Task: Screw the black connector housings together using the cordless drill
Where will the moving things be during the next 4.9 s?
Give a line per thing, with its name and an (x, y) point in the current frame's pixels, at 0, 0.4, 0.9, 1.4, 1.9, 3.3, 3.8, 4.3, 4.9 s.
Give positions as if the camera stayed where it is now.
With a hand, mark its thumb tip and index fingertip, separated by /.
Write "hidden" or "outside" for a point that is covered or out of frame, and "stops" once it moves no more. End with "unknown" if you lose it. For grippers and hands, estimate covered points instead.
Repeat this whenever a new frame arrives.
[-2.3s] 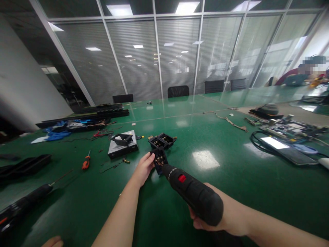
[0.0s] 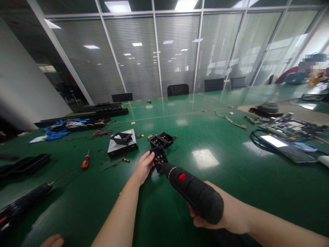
black cordless drill with red switch: (193, 191) (193, 191) (193, 191) (193, 191) (193, 192) (192, 192) (193, 191) (194, 192) (198, 184)
black connector housing with brass pins: (159, 158) (159, 158) (160, 158) (160, 158) (159, 159) (159, 159) (159, 159) (157, 157) (146, 156)
left hand: (156, 152)/(159, 154) (157, 153)/(159, 153) (157, 152)/(159, 154) (156, 152)/(159, 153) (157, 152)/(158, 153) (157, 152)/(159, 153) (156, 152)/(159, 153) (154, 152)/(157, 152) (137, 147)/(142, 147)
right hand: (196, 235)/(196, 212) (195, 234)/(196, 213) (196, 233)/(195, 213) (195, 232)/(195, 212) (196, 233)/(195, 213) (195, 234)/(195, 213) (195, 234)/(194, 212) (199, 240)/(186, 206) (203, 198)/(194, 183)

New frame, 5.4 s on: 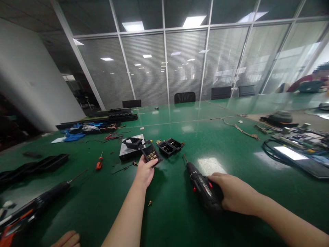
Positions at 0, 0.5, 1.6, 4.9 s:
black connector housing with brass pins: (151, 154) (156, 158) (161, 160) (155, 157)
left hand: (158, 160)/(152, 153) (162, 165)/(156, 155) (166, 164)/(161, 153) (158, 161)/(154, 157)

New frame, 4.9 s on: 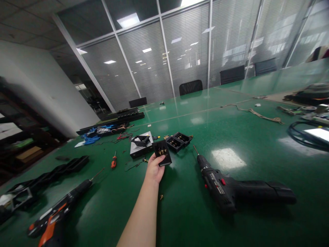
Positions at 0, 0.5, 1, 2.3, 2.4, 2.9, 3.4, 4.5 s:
black cordless drill with red switch: (218, 187) (218, 187) (218, 187) (218, 185) (217, 185) (220, 187) (216, 177) (213, 185)
black connector housing with brass pins: (162, 153) (163, 154) (157, 153) (151, 152) (145, 151) (136, 180) (140, 174) (157, 157)
left hand: (166, 156)/(161, 153) (166, 156)/(162, 152) (160, 153)/(156, 152) (154, 149)/(152, 151) (149, 149)/(147, 150) (149, 187)/(140, 177) (153, 181)/(144, 173) (150, 151)/(154, 150)

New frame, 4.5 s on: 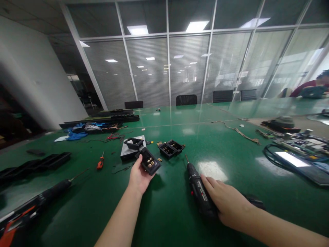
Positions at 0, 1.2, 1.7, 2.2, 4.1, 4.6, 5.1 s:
black cordless drill with red switch: (202, 193) (206, 194) (204, 197) (205, 193) hidden (192, 192) (193, 191)
black connector housing with brass pins: (150, 161) (153, 163) (155, 164) (157, 165) (159, 169) stops
left hand: (144, 154)/(147, 154) (149, 155)/(152, 159) unknown
right hand: (222, 209)/(198, 177) (208, 215)/(196, 184) (202, 222)/(189, 188) (202, 215)/(194, 188) unknown

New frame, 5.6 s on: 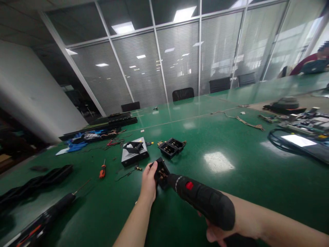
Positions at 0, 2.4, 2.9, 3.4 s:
black cordless drill with red switch: (200, 198) hidden hidden (200, 206)

